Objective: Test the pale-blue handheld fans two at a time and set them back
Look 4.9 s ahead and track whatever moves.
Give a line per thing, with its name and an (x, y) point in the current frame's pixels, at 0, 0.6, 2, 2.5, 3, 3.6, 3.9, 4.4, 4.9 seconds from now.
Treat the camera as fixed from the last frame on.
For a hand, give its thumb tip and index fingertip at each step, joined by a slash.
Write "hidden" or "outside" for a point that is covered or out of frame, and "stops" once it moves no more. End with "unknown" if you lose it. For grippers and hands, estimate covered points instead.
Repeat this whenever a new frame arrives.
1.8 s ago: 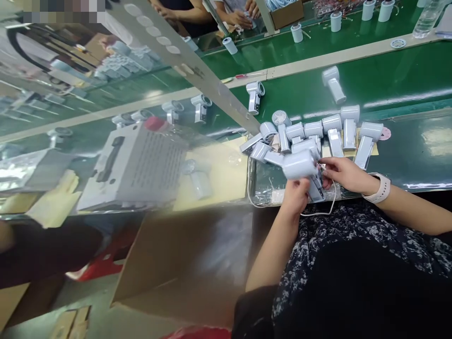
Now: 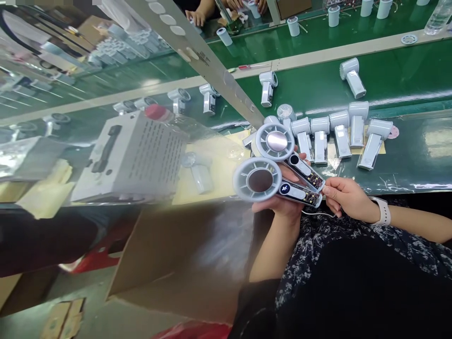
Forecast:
pale-blue handheld fan: (274, 186) (270, 175) (279, 187) (263, 199) (290, 192) (288, 171) (299, 168) (295, 171) (295, 172)
pale-blue handheld fan: (288, 155) (285, 149) (293, 158) (278, 159) (338, 147) (339, 150) (338, 150) (339, 154) (340, 159)
white charging cable: (325, 214) (332, 200) (336, 212) (340, 217) (333, 205) stops
left hand: (255, 203)/(294, 187) (239, 186)/(284, 172) (256, 201)/(296, 186) (212, 223)/(277, 191) (300, 195)/(302, 166) (313, 192)/(304, 168) (313, 198)/(312, 165) (319, 193)/(310, 168) (311, 184)/(307, 172)
right hand: (318, 187)/(327, 200) (325, 178)/(333, 190) unknown

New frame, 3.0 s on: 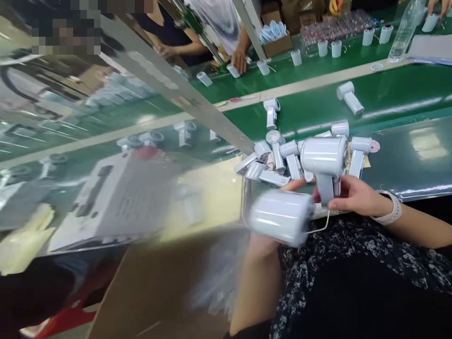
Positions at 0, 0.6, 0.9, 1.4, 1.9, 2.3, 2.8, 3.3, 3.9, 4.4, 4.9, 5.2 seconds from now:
pale-blue handheld fan: (282, 215) (280, 193) (290, 189) (286, 192) (287, 192) (290, 190) (293, 188) (304, 186) (304, 187) (308, 185) (313, 186) (310, 211)
pale-blue handheld fan: (325, 165) (326, 167) (325, 167) (326, 171) (329, 175) (332, 173) (331, 171) (336, 174) (338, 175) (339, 170) (339, 176) (342, 195)
left hand: (291, 217)/(293, 186) (305, 212)/(295, 188) (304, 219)/(303, 184) (310, 212)/(301, 187) (304, 203)/(299, 191) (304, 200)/(299, 186) (308, 197)/(295, 189) (303, 204)/(297, 186) (305, 196)/(314, 185) (314, 202)/(306, 186) (317, 205)/(308, 189) (308, 204)/(312, 199)
right hand: (320, 207)/(314, 188) (328, 192)/(322, 175) (328, 191)/(325, 180) (330, 195)/(325, 184) (332, 190)/(328, 185) (333, 186)/(329, 183) (338, 172)/(327, 180) (341, 172)/(330, 179) (339, 168)/(329, 174) (341, 163)/(332, 157) (340, 170)/(328, 167) (336, 209)/(326, 186)

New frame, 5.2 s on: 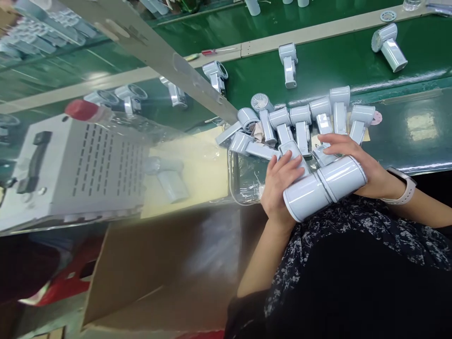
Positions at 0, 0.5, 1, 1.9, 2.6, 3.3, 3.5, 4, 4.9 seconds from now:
pale-blue handheld fan: (302, 188) (275, 178) (245, 167) hidden hidden hidden hidden hidden hidden
pale-blue handheld fan: (338, 171) (355, 151) (374, 128) hidden hidden hidden hidden hidden hidden
pale-blue handheld fan: (288, 64) (288, 64) (288, 64) (288, 64) (275, 116) (266, 147) (251, 152) (254, 155) (247, 136)
pale-blue handheld fan: (388, 47) (388, 47) (388, 47) (388, 47) (326, 95) (278, 130) (257, 129) (269, 126) (268, 109)
white charging cable: (320, 197) (320, 197) (320, 197) (320, 197) (320, 197) (320, 197) (330, 194) (321, 203) (327, 206)

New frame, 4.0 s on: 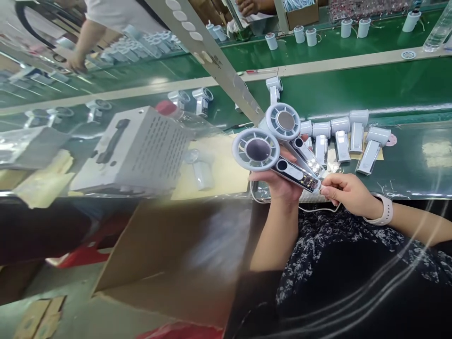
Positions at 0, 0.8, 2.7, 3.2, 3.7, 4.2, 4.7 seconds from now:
pale-blue handheld fan: (273, 160) (270, 142) hidden hidden hidden (267, 182) (261, 204)
pale-blue handheld fan: (293, 136) (298, 117) (357, 136) (356, 131) (352, 140) (351, 144) (331, 149)
left hand: (244, 172)/(290, 165) (240, 140)/(295, 151) unknown
right hand: (315, 191)/(324, 198) (326, 181)/(336, 193) (333, 170)/(332, 151) (345, 159)/(344, 148) (342, 165)/(340, 153) (340, 173)/(336, 159) (329, 166)/(325, 162)

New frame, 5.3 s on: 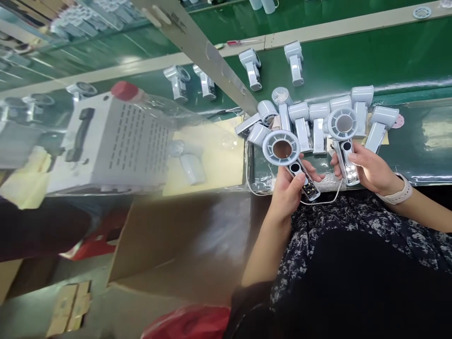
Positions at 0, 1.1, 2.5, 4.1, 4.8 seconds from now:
pale-blue handheld fan: (290, 161) (310, 155) (309, 146) (294, 138) (289, 145)
pale-blue handheld fan: (345, 138) (345, 151) (349, 135) (380, 158) (366, 137)
left hand: (304, 174)/(301, 158) (313, 177)/(304, 158) (307, 175)/(300, 143) (295, 165)/(288, 142) (295, 166)/(289, 142)
right hand: (343, 153)/(337, 155) (350, 153)/(337, 157) (356, 130)/(349, 107) (352, 173)/(354, 158) (353, 179)/(343, 149)

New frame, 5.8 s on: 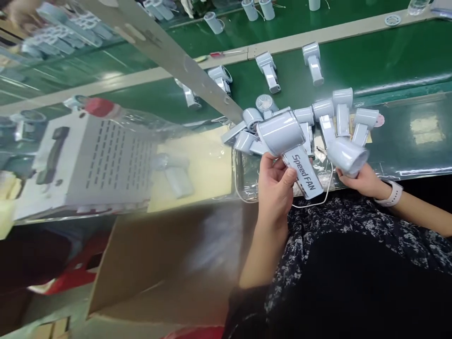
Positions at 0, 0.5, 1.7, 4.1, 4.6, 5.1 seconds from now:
pale-blue handheld fan: (290, 149) (287, 153) (309, 185) outside stops
pale-blue handheld fan: (346, 155) (337, 145) (353, 172) (372, 146) (352, 152) (337, 138)
left hand: (295, 168)/(284, 152) (292, 173)/(284, 152) (309, 183)/(316, 175) (211, 160)/(203, 157) unknown
right hand: (339, 180)/(342, 175) (334, 188)/(324, 165) (344, 178)/(331, 162) (356, 165)/(355, 132) (351, 138)/(338, 142) (342, 176)/(346, 104)

